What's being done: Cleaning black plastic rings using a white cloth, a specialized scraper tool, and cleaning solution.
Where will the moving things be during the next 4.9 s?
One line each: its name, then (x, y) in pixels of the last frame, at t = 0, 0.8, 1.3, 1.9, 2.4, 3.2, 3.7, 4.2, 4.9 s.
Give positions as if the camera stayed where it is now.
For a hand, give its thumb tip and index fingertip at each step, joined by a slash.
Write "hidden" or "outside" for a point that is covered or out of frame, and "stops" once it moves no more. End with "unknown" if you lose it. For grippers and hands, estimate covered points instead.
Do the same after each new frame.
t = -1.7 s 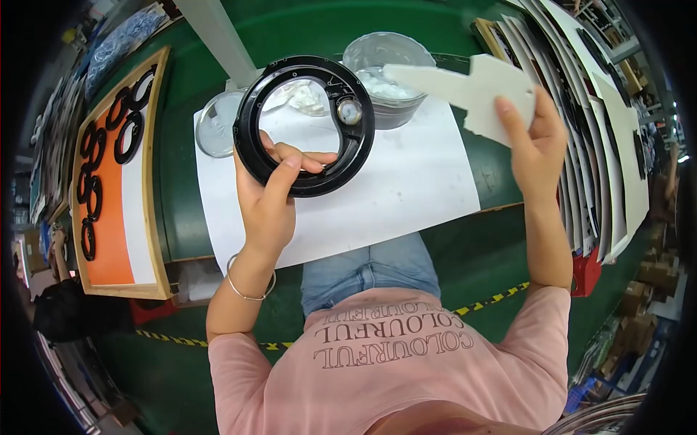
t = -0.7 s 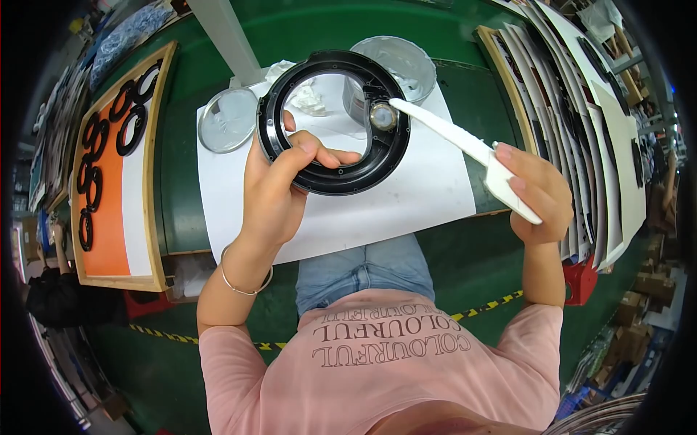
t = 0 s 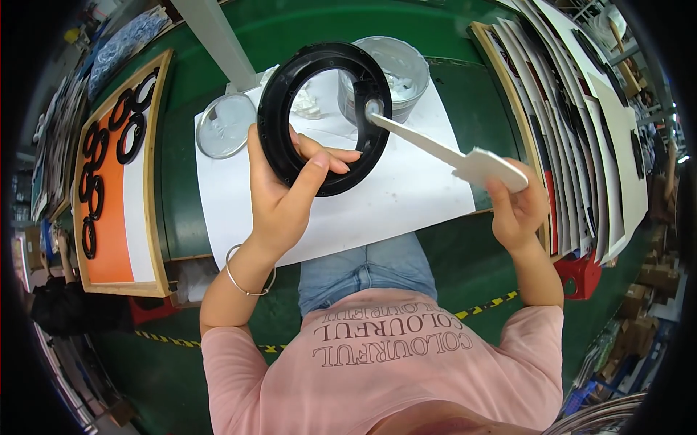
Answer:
white plastic scraper: (457, 160) (469, 146) (470, 144) (454, 149) (454, 152) (442, 129) (485, 138) (459, 92) (425, 45)
black plastic ring: (325, 120) (308, 123) (327, 121) (331, 121) (329, 121) (317, 121) (304, 112) (565, 88) (619, 120)
left hand: (320, 156)/(300, 138) (286, 146)/(278, 123) (323, 155)/(308, 134) (328, 153)/(313, 134) (321, 151)/(306, 132) (310, 151)/(294, 131) (272, 131)/(269, 104) (566, 69)/(555, 61) (625, 122)/(619, 83)
right hand: (494, 178)/(496, 160) (491, 170)/(481, 161) (494, 164)/(500, 142) (488, 168)/(481, 148) (496, 178)/(483, 169) (479, 136)/(470, 120) (502, 159)/(498, 146) (442, 84)/(442, 73) (445, 86)/(445, 66)

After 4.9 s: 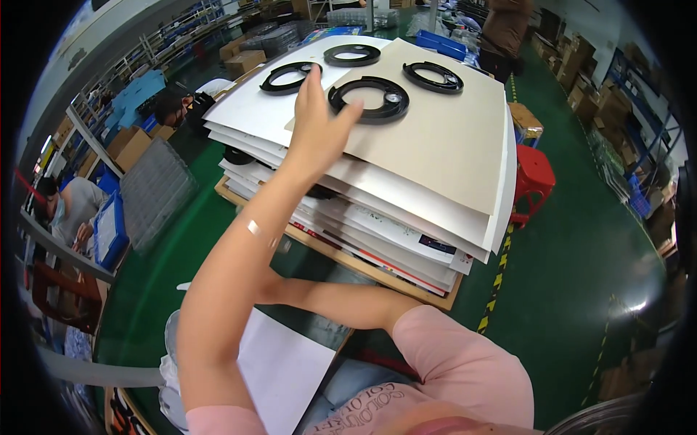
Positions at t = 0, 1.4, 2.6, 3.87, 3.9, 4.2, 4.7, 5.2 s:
white plastic scraper: (187, 287) (200, 244) (167, 311) (179, 313) (179, 311) (187, 331) (217, 381) (247, 369)
black plastic ring: outside outside hidden outside (201, 433) (190, 417) (187, 408) (180, 423)
left hand: (348, 107)/(308, 78) outside (136, 429)/(122, 421) outside outside (177, 429)/(180, 414) (169, 413)/(174, 398) (166, 434)/(167, 419)
right hand: (225, 294)/(214, 277) (216, 254)/(212, 241) (181, 310)/(175, 291) (167, 304)/(158, 288) (167, 302)/(157, 285) (193, 328)/(171, 308) (236, 380)/(227, 394) (273, 374)/(258, 378)

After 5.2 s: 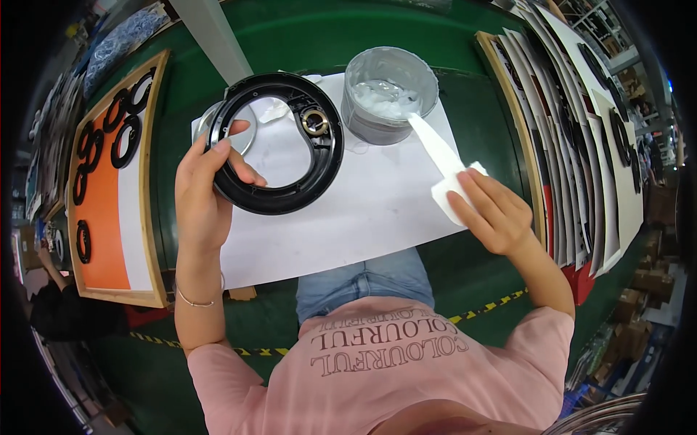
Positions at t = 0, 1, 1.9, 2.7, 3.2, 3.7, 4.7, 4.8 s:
white plastic scraper: (451, 171) (401, 57) (444, 165) (453, 99) (486, 110) (454, 172) (439, 117) (438, 126)
black plastic ring: (273, 144) (235, 197) (262, 194) (289, 184) (323, 146) (343, 149) (305, 144) (297, 146)
left hand: (223, 140)/(247, 123) (186, 205)/(203, 185) (210, 200)/(231, 178) (240, 185)/(260, 167) (262, 136)/(293, 125) (281, 126)/(320, 120) (260, 142)/(283, 123) (254, 144)/(276, 125)
right hand: (471, 200)/(463, 189) (410, 41)/(394, 34) (466, 208)/(467, 183) (477, 87)/(469, 66) (513, 142)/(521, 115) (476, 201)/(484, 196) (482, 142)/(465, 130) (482, 150)/(464, 138)

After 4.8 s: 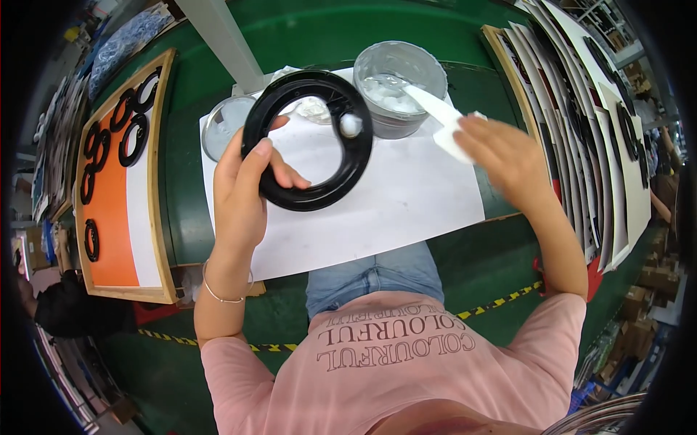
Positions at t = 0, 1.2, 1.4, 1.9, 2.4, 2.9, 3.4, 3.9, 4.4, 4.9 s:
white plastic scraper: (446, 120) (464, 143) (456, 149) (483, 112) (507, 131) (509, 144) (467, 156) (433, 161) (449, 129) (475, 159)
black plastic ring: (307, 140) (315, 141) (311, 141) (299, 140) (299, 144) (315, 143) (335, 145) (335, 140) (303, 145) (321, 144)
right hand: (491, 143)/(474, 131) (499, 162)/(499, 140) (497, 167)/(491, 150) (515, 133)/(509, 115) (530, 153)/(524, 138) (527, 157)/(522, 144) (499, 173)/(501, 159) (462, 168)/(449, 152) (485, 154)/(477, 139) (512, 181)/(510, 165)

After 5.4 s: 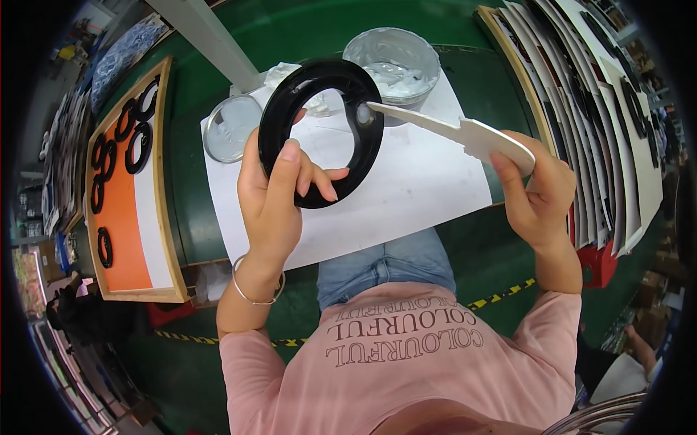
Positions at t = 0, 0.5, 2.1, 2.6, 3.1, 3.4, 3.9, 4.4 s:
white plastic scraper: (462, 134) (440, 147) (499, 55) (485, 50) (487, 47) (468, 37) (499, 33) (454, 21)
black plastic ring: (321, 134) (319, 133) (376, 35) (653, 178) stops
left hand: (289, 140)/(305, 111) (290, 141)/(303, 109) (301, 11)/outside (662, 158)/(656, 162) (664, 169)/(650, 145) (598, 169)/(619, 149) (130, 174)/(128, 176) (126, 157)/(132, 158)
right hand: (496, 157)/(498, 136) (498, 167)/(479, 152) (515, 88)/(515, 73) (490, 86)/(492, 65) (513, 89)/(515, 75) (487, 69)/(488, 51) (515, 54)/(519, 50) (476, 3)/outside

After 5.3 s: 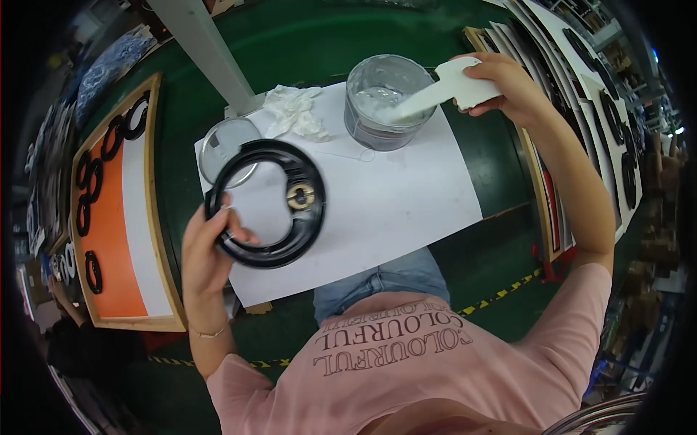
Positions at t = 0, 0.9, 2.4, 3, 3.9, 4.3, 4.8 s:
white plastic scraper: (446, 87) (472, 172) (496, 146) (464, 174) (468, 144) (445, 192) (453, 178)
black plastic ring: (265, 203) (353, 155) (295, 175) (327, 174) stops
left hand: (218, 211)/(229, 197) (300, 143)/(323, 139) (258, 187)/(266, 181) (296, 185)/(299, 178) (292, 183)/(293, 173) (286, 173)/(296, 166) (288, 175)/(295, 168)
right hand: (468, 69)/(456, 63) (500, 194)/(502, 202) (524, 165)/(520, 153) (512, 186)/(501, 177) (497, 159)/(501, 134) (470, 214)/(472, 213) (494, 189)/(490, 183)

